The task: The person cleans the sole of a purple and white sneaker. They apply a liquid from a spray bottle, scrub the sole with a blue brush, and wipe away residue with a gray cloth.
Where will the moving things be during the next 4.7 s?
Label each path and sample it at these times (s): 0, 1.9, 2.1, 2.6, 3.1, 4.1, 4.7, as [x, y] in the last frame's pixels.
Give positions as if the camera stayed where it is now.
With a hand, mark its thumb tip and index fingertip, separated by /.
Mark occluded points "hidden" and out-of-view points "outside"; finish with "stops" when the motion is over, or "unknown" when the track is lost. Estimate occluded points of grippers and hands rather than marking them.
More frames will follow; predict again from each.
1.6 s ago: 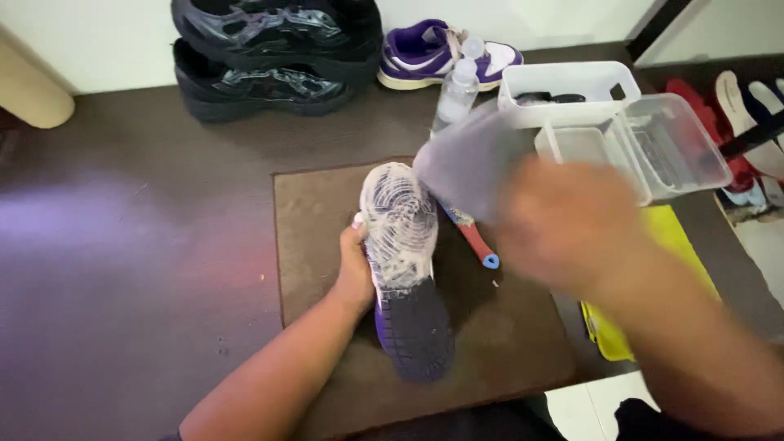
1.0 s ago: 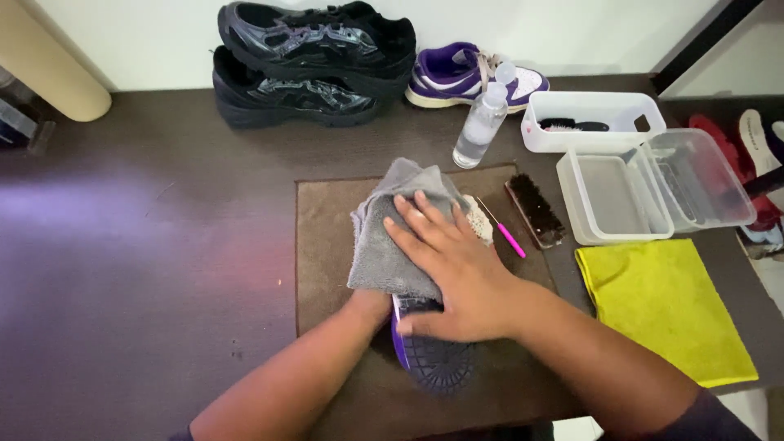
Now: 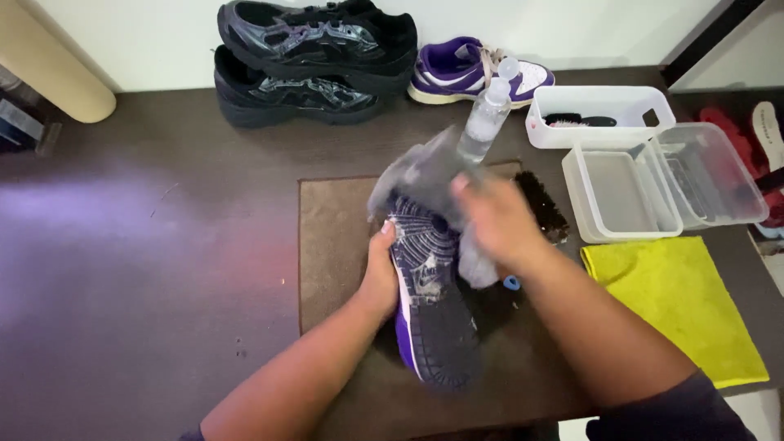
purple and white sneaker: [429, 287] [433, 305] [434, 305] [432, 307] [432, 307] [427, 308] [432, 315]
gray cloth: [435, 190] [426, 216] [427, 212] [498, 187] [453, 223] [450, 232] [429, 230]
left hand: [381, 221]/[417, 219] [378, 232]/[425, 224] [396, 255]/[422, 230] [408, 255]/[423, 236] [403, 254]/[430, 223] [398, 246]/[427, 237] [385, 240]/[422, 236]
right hand: [458, 195]/[448, 203] [435, 270]/[420, 244] [442, 252]/[430, 231] [514, 171]/[508, 173] [472, 232]/[447, 202] [491, 275]/[466, 251] [432, 299]/[399, 265]

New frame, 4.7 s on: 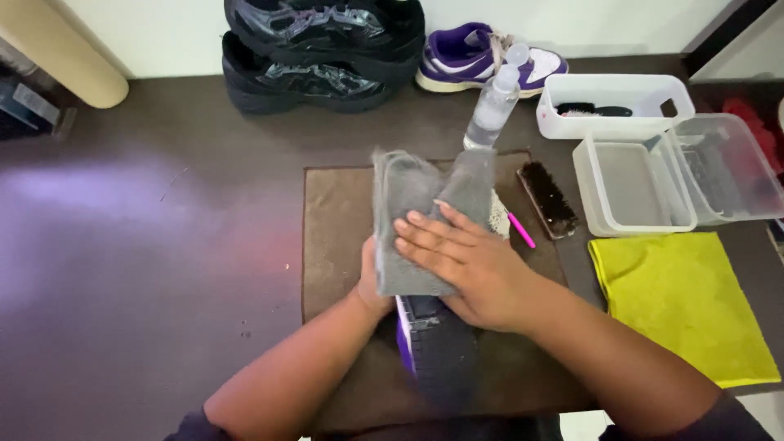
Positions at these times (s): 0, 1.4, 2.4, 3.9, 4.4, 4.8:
purple and white sneaker: [432, 301] [424, 289] [428, 290] [430, 290] [426, 282] [429, 287]
gray cloth: [429, 214] [453, 261] [458, 280] [565, 231] [459, 289] [525, 273]
left hand: [387, 226]/[425, 223] [391, 229]/[444, 235] [397, 230]/[449, 244] [386, 226]/[428, 223] [383, 229]/[430, 218] [382, 226]/[420, 221]
right hand: [430, 284]/[397, 249] [476, 337]/[438, 302] [492, 350]/[444, 310] [631, 232]/[627, 237] [467, 362]/[433, 315] [563, 262]/[560, 284]

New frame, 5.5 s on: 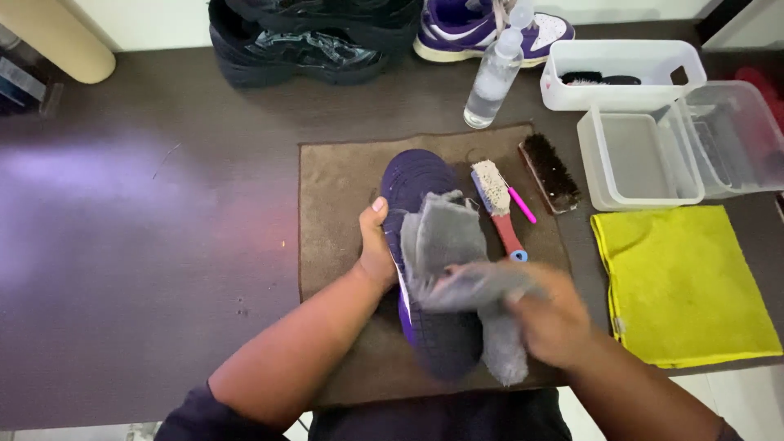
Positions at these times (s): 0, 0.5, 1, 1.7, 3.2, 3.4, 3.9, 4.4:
gray cloth: [463, 272] [552, 226] [455, 197] [525, 223] [498, 107] [488, 131] [416, 161] [440, 163]
left hand: [382, 201]/[425, 198] [381, 201]/[435, 187] [381, 204]/[423, 192] [393, 194]/[419, 186] [401, 206]/[434, 192] [391, 219]/[440, 195] [397, 214]/[440, 200] [401, 218]/[444, 201]
right hand: [519, 290]/[481, 284] [625, 215]/[614, 223] [476, 240]/[452, 180] [550, 209]/[547, 223] [530, 94]/[532, 68] [511, 135]/[482, 86] [427, 188]/[404, 178] [463, 169]/[437, 164]

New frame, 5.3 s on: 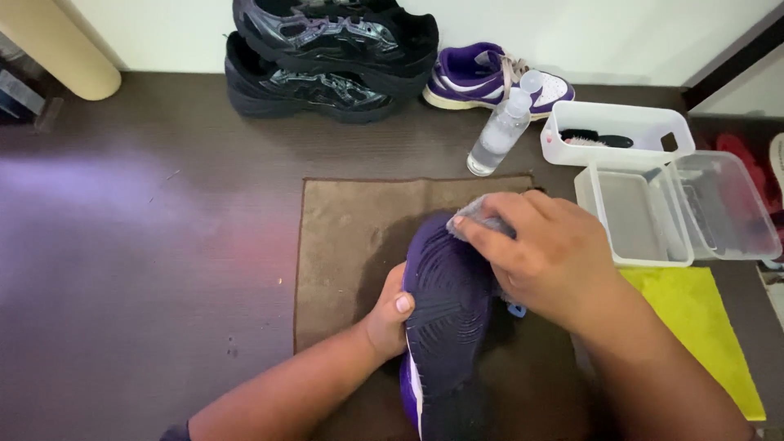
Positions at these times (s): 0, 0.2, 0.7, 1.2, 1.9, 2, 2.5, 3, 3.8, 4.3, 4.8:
purple and white sneaker: [446, 328] [447, 331] [441, 332] [446, 328] [440, 326] [437, 329] [443, 327] [441, 325] [441, 329] [426, 319] [428, 318]
gray cloth: [480, 220] [497, 220] [439, 247] [463, 238] [478, 237] [475, 242] [519, 243] [521, 258] [528, 305] [641, 257] outside
left hand: [415, 297]/[456, 269] [417, 305]/[457, 271] [415, 302]/[458, 272] [413, 297]/[460, 262] [405, 293]/[446, 261] [406, 296]/[447, 270] [406, 296]/[444, 260] [408, 293]/[447, 260] [400, 292]/[439, 259] [379, 263]/[418, 248] [384, 267]/[422, 242]
right hand: [493, 225]/[460, 224] [521, 210]/[482, 204] [446, 302]/[413, 288] [477, 272]/[436, 260] [488, 275]/[449, 261] [463, 322]/[420, 294] [519, 231]/[486, 220] [509, 281]/[489, 266] [523, 329]/[491, 312] [726, 238]/[756, 181] outside

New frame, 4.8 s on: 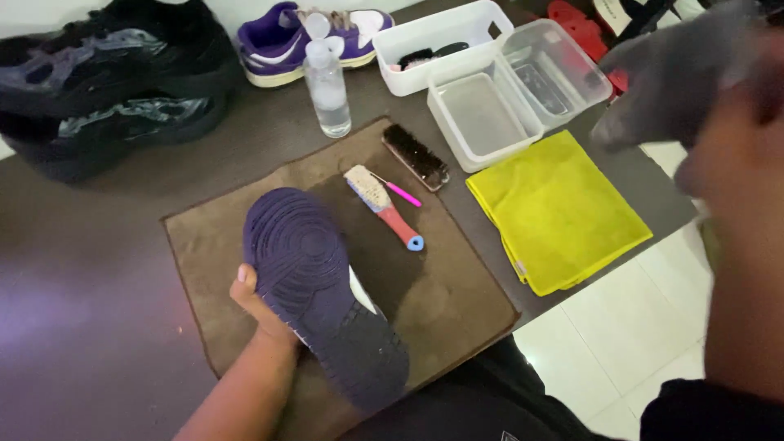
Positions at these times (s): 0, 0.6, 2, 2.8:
purple and white sneaker: [321, 294] [326, 296] [297, 236] [328, 253]
gray cloth: [680, 83] [542, 199] [498, 224] [498, 224]
left hand: [249, 268]/[286, 226] [253, 275]/[272, 225] [221, 257]/[232, 216] [270, 237]/[287, 215]
right hand: [694, 111]/[710, 71] [492, 242]/[497, 219] [380, 274]/[360, 202] [374, 215]/[298, 220]

